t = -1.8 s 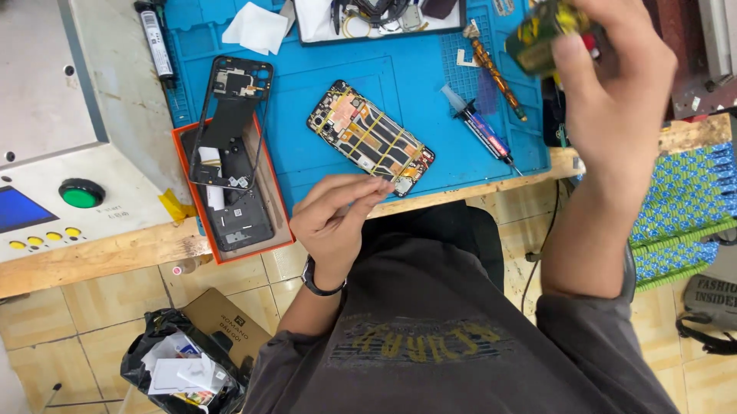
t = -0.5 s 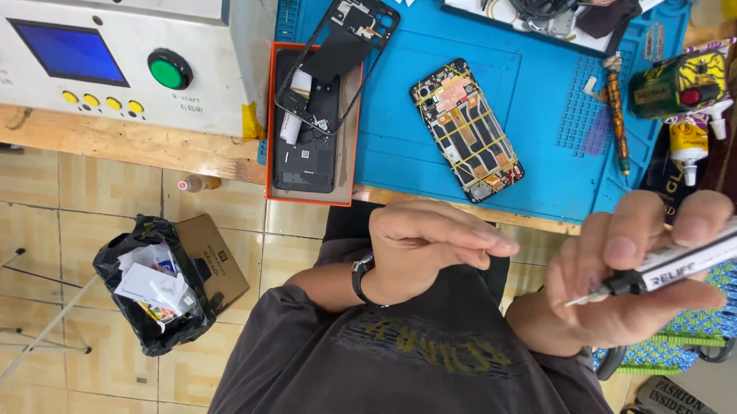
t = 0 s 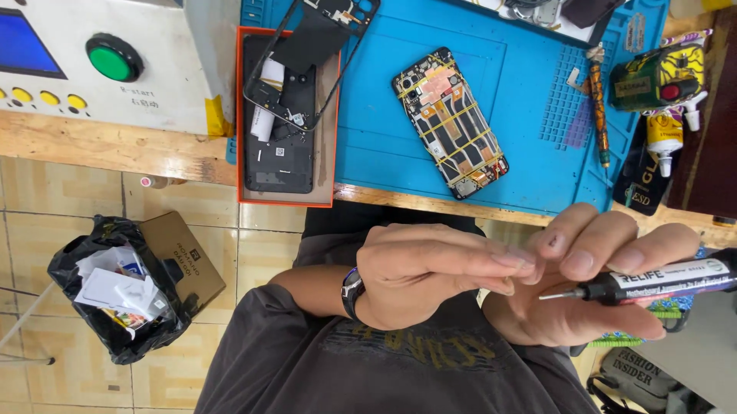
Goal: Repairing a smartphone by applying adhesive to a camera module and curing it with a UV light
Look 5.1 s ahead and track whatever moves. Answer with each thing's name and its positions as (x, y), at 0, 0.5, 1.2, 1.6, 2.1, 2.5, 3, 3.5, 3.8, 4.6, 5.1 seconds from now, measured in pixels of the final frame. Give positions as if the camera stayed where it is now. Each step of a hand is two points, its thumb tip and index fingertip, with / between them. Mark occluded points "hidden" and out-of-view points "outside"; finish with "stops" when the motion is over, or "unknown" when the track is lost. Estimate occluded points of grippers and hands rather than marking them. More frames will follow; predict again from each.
black RELIFE adhesive syringe: (662, 279) (651, 289) (647, 287) (645, 291) (644, 288) (647, 287) (645, 284) (642, 282) (640, 280) (640, 278) (694, 249)
tiny phone camera module: (508, 283) (513, 291) (508, 290) (506, 294) (507, 291) (508, 290) (506, 289) (504, 286) (503, 285) (502, 284) (490, 277)
left hand: (498, 300)/(509, 260) (502, 295)/(505, 269) (501, 297)/(500, 269) (495, 294)/(502, 278) (504, 299)/(501, 271) (503, 298)/(503, 269) (496, 298)/(500, 264) (496, 295)/(498, 264) (500, 294)/(500, 263) (494, 295)/(496, 258) (487, 287)/(495, 260)
right hand: (646, 334)/(626, 267) (614, 331)/(618, 269) (621, 330)/(612, 270) (622, 331)/(614, 270) (619, 322)/(607, 268) (616, 329)/(613, 266) (615, 325)/(608, 268) (610, 319)/(606, 265) (613, 316)/(602, 265) (610, 319)/(605, 263) (670, 254)/(660, 236)

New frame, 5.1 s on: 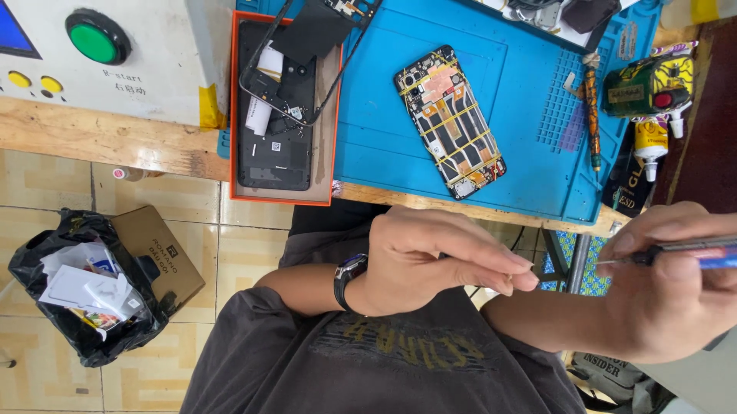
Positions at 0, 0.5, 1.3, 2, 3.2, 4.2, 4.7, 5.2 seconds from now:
green and yellow UV lamp: (648, 87) (648, 87) (656, 84) (613, 148) (582, 189) (471, 315) (541, 284) (582, 212)
black RELIFE adhesive syringe: (697, 252) (592, 171) (585, 160) stops
tiny phone camera module: (509, 279) (498, 271) (478, 268) (483, 165) (497, 181) (474, 180) (476, 200) (492, 198)
left hand: (505, 289)/(515, 263) (495, 285)/(510, 258) (473, 277)/(492, 255) (471, 179)/(466, 165) (481, 185)/(491, 175) (451, 187)/(451, 169) (458, 211)/(460, 190) (470, 202)/(476, 194)
right hand: (676, 256)/(662, 238) (574, 197)/(613, 201) (655, 97)/(688, 52) (606, 191)/(615, 152) (584, 184)/(587, 142) (561, 207)/(554, 166) (595, 208)/(609, 148) (580, 194)/(584, 157)

